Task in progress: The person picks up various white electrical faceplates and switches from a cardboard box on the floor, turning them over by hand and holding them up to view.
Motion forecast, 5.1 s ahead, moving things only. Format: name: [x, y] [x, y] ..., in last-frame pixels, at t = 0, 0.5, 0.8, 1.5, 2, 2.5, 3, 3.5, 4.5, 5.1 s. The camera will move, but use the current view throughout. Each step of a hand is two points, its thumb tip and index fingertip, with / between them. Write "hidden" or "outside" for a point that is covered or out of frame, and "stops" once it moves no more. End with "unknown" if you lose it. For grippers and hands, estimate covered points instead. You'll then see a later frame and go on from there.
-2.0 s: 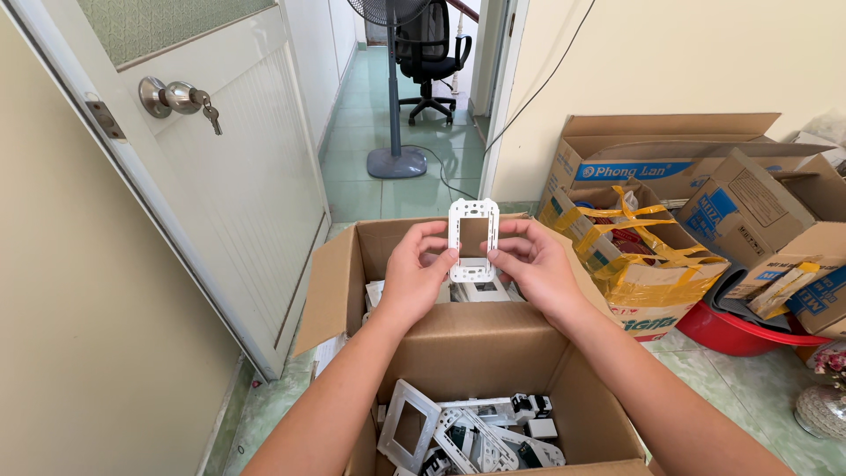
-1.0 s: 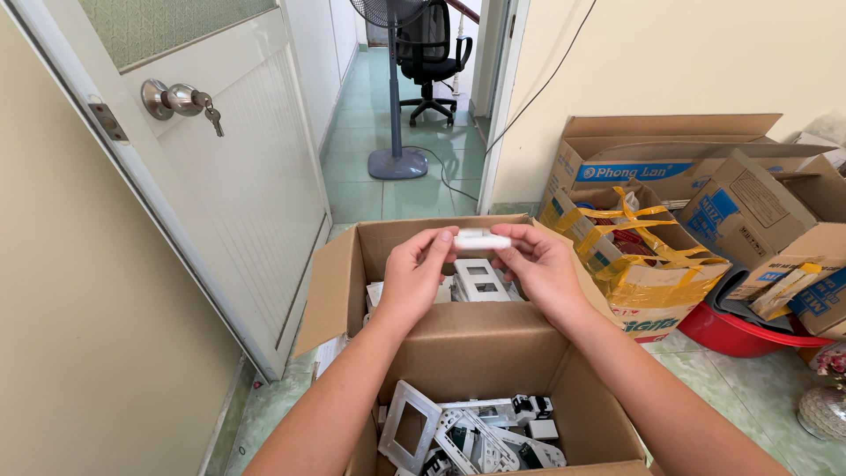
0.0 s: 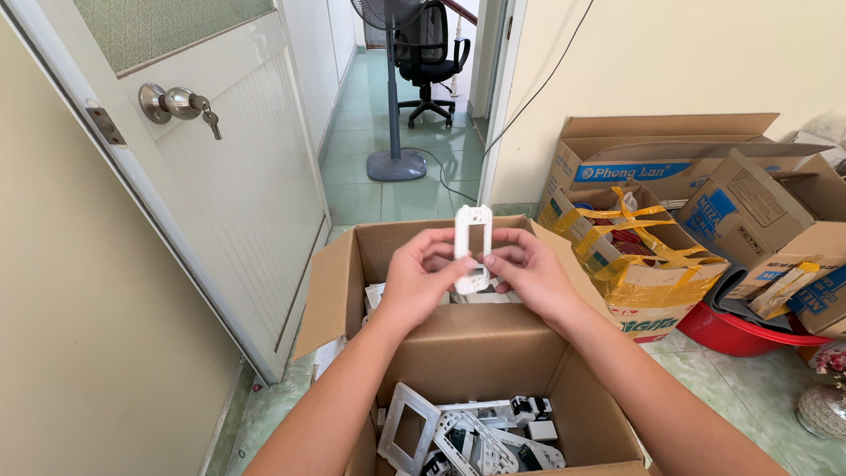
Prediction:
white perforated mounting frame: [472, 249] [464, 270] [476, 264] [444, 288] stops
white single-window faceplate: [408, 428] [408, 428] [408, 428] [408, 428] [417, 425] [466, 271] [467, 245] stops
left hand: [476, 264]/[461, 233] [462, 274]/[470, 250] [436, 231]/[430, 241] [425, 230]/[425, 243] [436, 237]/[432, 248] [471, 262]/[470, 254] [457, 257]/[446, 231] [448, 253]/[448, 242] [436, 231]/[449, 235] [449, 251]/[436, 231]
right hand: [485, 261]/[490, 238] [461, 298]/[465, 270] [494, 260]/[489, 246] [452, 370]/[425, 374] [429, 419]/[402, 394] [477, 223]/[473, 208] [472, 256]/[472, 244] [481, 253]/[482, 242] [490, 248]/[484, 230] [483, 254]/[486, 235]

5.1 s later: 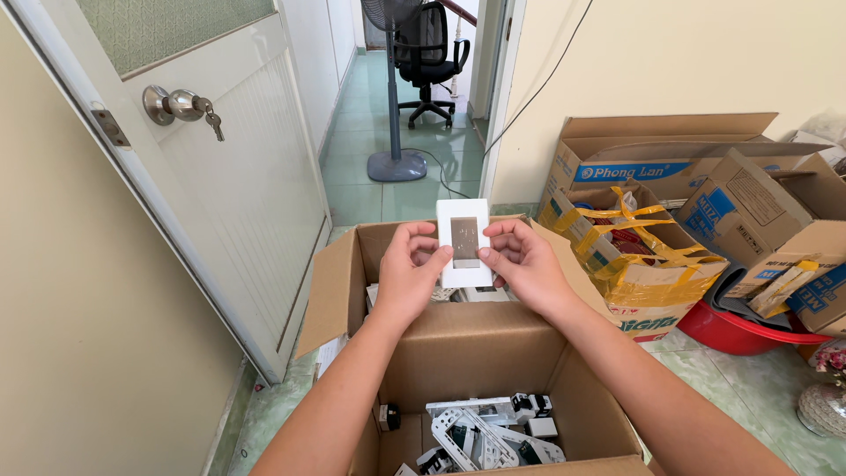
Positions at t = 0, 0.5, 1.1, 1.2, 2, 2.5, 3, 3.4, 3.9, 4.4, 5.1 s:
white single-window faceplate: [464, 243] [478, 254] [466, 243] [472, 253] [474, 237] [464, 244] [474, 254] [467, 240] [465, 237] [470, 248] [465, 245]
left hand: [448, 251]/[435, 231] [484, 276]/[473, 242] [451, 253]/[449, 237] [458, 258]/[460, 241] [447, 248]/[450, 239] [446, 255]/[433, 228] [448, 262]/[455, 253] [448, 251]/[445, 237] [422, 226]/[444, 237] [455, 249]/[446, 225] [451, 253]/[445, 240]
right hand: [482, 254]/[484, 235] [484, 265]/[480, 242] [478, 257]/[488, 227] [466, 273]/[478, 243] [492, 244]/[485, 240] [483, 261]/[490, 237] [483, 261]/[487, 247] [486, 252]/[491, 237] [491, 243]/[481, 238] [481, 263]/[484, 249] [482, 256]/[492, 237]

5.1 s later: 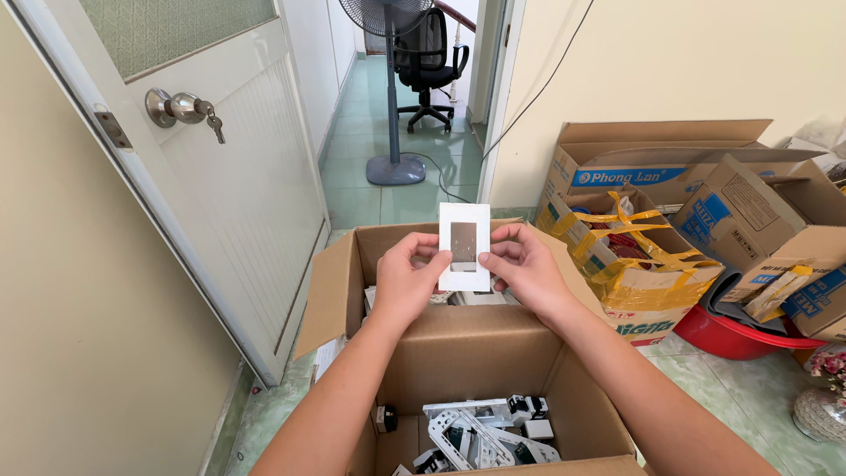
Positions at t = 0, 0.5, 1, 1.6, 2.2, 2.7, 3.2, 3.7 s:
white single-window faceplate: [464, 247] [469, 263] [478, 236] [466, 241] [473, 243] [467, 241] [466, 246] [481, 267]
left hand: [450, 255]/[444, 242] [463, 261]/[471, 252] [448, 247]/[450, 239] [447, 251]/[442, 228] [449, 256]/[451, 241] [448, 247]/[448, 240] [448, 250]/[441, 235] [485, 289]/[481, 249]
right hand: [480, 258]/[490, 240] [463, 288]/[476, 245] [493, 243]/[484, 234] [484, 253]/[489, 227] [484, 254]/[484, 234] [495, 259]/[480, 230] [493, 247]/[479, 234] [475, 276]/[474, 257]

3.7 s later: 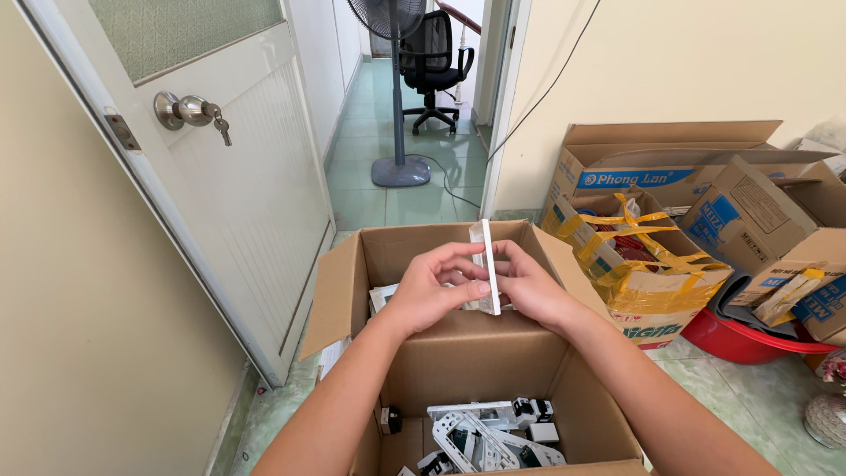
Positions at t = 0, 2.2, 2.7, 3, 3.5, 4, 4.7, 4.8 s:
white plastic-wrapped faceplate: [475, 413] [450, 410] [438, 390] [454, 316] [473, 224] [472, 244] [480, 245] [474, 239]
right hand: [481, 277]/[480, 258] [477, 412]/[460, 412] [481, 387]/[459, 389] [485, 326]/[481, 308] [487, 232]/[490, 222] [484, 245]/[485, 234] [485, 251]/[489, 236] [488, 247]/[493, 231]

